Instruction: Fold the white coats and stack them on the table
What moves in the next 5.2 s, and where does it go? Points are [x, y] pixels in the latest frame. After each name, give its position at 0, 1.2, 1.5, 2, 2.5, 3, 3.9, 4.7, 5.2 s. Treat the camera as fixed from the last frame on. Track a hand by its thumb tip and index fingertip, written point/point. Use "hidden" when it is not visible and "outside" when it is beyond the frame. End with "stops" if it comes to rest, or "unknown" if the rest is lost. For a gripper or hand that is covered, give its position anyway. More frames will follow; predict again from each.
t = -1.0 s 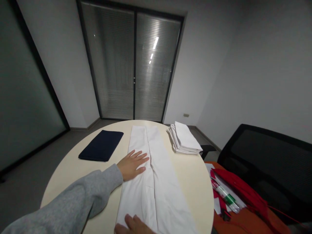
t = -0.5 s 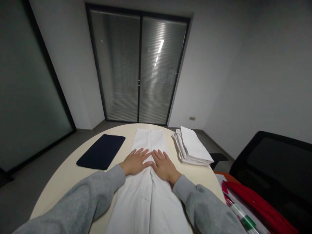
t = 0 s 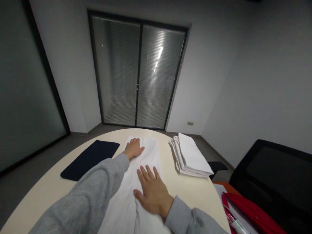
white coat folded lengthwise: [139, 181] [135, 174] [134, 179] [135, 179] [135, 179] [136, 180] [135, 181] [135, 187] [134, 188]
left hand: [144, 147]/[140, 141] [137, 148]/[136, 145] [135, 155]/[137, 150] [137, 161]/[138, 153] [137, 162]/[138, 154] [137, 161]/[139, 154] [137, 161]/[138, 154] [131, 199]/[132, 174] [131, 204]/[132, 178]
right hand: [134, 192]/[138, 170] [134, 190]/[133, 174] [136, 193]/[134, 176] stops

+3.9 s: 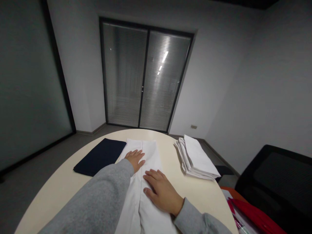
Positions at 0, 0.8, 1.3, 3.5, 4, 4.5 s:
white coat folded lengthwise: [143, 179] [144, 185] [142, 186] hidden [141, 204] [142, 199]
left hand: [144, 161]/[144, 154] [140, 196]/[139, 172] [140, 201]/[140, 177] unknown
right hand: [147, 191]/[143, 177] [148, 184]/[146, 172] [145, 186]/[145, 172] unknown

